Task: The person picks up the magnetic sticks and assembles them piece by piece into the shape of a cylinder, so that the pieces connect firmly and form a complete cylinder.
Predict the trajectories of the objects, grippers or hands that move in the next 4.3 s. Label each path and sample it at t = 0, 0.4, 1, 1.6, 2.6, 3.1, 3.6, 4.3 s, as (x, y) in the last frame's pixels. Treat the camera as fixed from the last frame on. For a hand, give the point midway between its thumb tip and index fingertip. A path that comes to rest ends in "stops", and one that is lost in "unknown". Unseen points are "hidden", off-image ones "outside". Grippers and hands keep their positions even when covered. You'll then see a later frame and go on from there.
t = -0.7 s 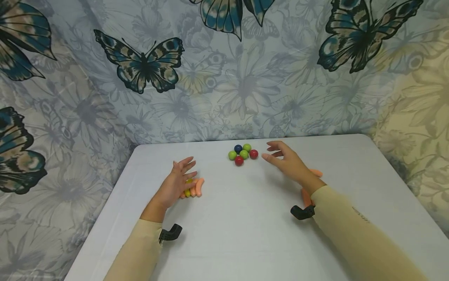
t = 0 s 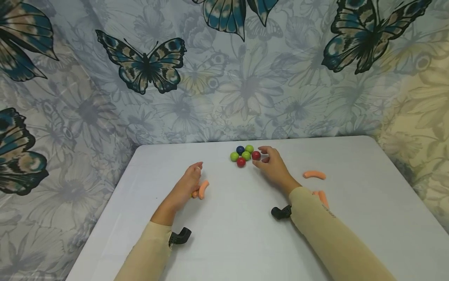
red magnetic ball: (256, 156) (255, 156) (262, 169) (261, 176) (248, 189) (250, 190) (252, 189) (260, 186)
curved peach magnetic stick: (203, 189) (213, 190) (219, 187) (230, 186) (236, 190) (238, 190) (237, 188) (246, 188)
left hand: (208, 166) (223, 181) (227, 188) (238, 187) (242, 192) (243, 190) (234, 178) (228, 172)
right hand: (262, 155) (260, 158) (266, 167) (265, 176) (252, 190) (252, 191) (255, 191) (261, 187)

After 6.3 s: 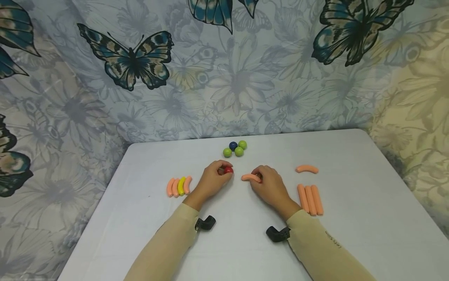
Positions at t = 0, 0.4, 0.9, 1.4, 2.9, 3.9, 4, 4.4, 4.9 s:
red magnetic ball: (229, 169) (229, 178) (231, 179) (231, 180) (242, 173) stops
curved peach magnetic stick: (187, 185) (187, 185) (187, 185) (187, 185) (187, 185) (187, 185) (190, 186) (200, 188) (208, 187)
left hand: (239, 170) (238, 178) (239, 180) (239, 180) (194, 149) (191, 156) (195, 160) (210, 179) (213, 189)

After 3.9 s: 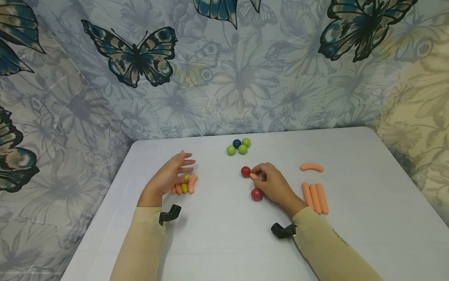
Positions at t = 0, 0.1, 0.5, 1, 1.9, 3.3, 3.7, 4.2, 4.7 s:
red magnetic ball: (257, 194) (257, 194) (256, 194) (259, 195) (259, 196) (253, 209) (251, 208) stops
red magnetic ball: (246, 172) (246, 172) (245, 172) (244, 173) (241, 176) (245, 181) (251, 180) (253, 178) (255, 178)
curved peach magnetic stick: (255, 177) (255, 177) (254, 177) (254, 177) (252, 179) (257, 200) stops
curved peach magnetic stick: (192, 183) (193, 184) (204, 186) (211, 185) (230, 179) (232, 185) (237, 180) (239, 177) (240, 175)
left hand: (195, 153) (199, 158) (214, 177) (217, 187) (236, 182) (238, 181) (231, 171) (226, 161) (223, 142)
right hand: (261, 177) (261, 177) (259, 177) (259, 176) (257, 178) (248, 183) (253, 182) stops

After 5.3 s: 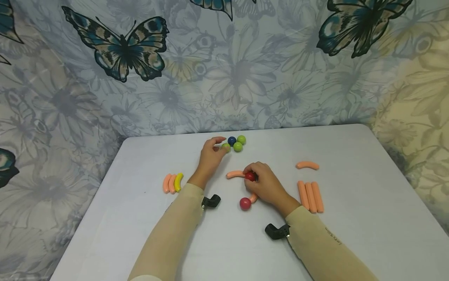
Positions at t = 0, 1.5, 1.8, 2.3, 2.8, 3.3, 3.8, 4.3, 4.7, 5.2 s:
red magnetic ball: (245, 204) (243, 200) (242, 199) (242, 200) (243, 200) (240, 196) (229, 188) stops
curved peach magnetic stick: (254, 197) (252, 195) (253, 195) (252, 196) (254, 196) (252, 195) (244, 192) stops
curved peach magnetic stick: (235, 174) (239, 170) (239, 170) (239, 170) (244, 170) stops
green magnetic ball: (226, 147) (221, 168) (222, 171) (226, 173) (230, 172) (231, 172) (232, 167) stops
left hand: (233, 143) (231, 167) (232, 171) (234, 171) (242, 196) (247, 199) (238, 190) (236, 185) (207, 150) (180, 144)

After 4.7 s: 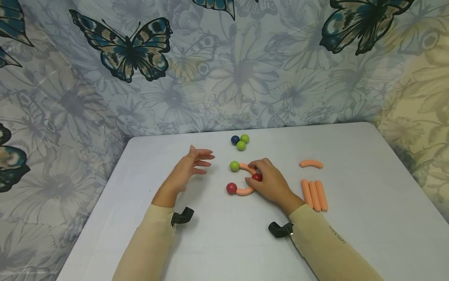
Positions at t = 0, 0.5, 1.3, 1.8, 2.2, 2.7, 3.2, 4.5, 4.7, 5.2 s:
curved yellow magnetic stick: (181, 181) (181, 181) (188, 183) (204, 185) (207, 182) (217, 176) (227, 174) (228, 180) (226, 180) (221, 181)
left hand: (211, 149) (183, 143) (201, 165) (212, 182) (214, 181) (225, 173) (233, 170) (234, 175) (232, 174) (228, 173)

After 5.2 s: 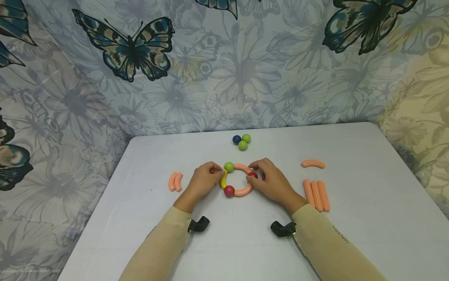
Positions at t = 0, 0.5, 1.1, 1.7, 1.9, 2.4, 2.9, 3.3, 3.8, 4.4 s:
left hand: (229, 173) (229, 173) (230, 173) (230, 174) (230, 173) (230, 173) (230, 173) (229, 172) (231, 174) (241, 172)
right hand: (255, 173) (253, 174) (253, 175) (253, 174) (254, 174) (265, 162) (314, 165) (326, 173) (326, 179) (326, 179)

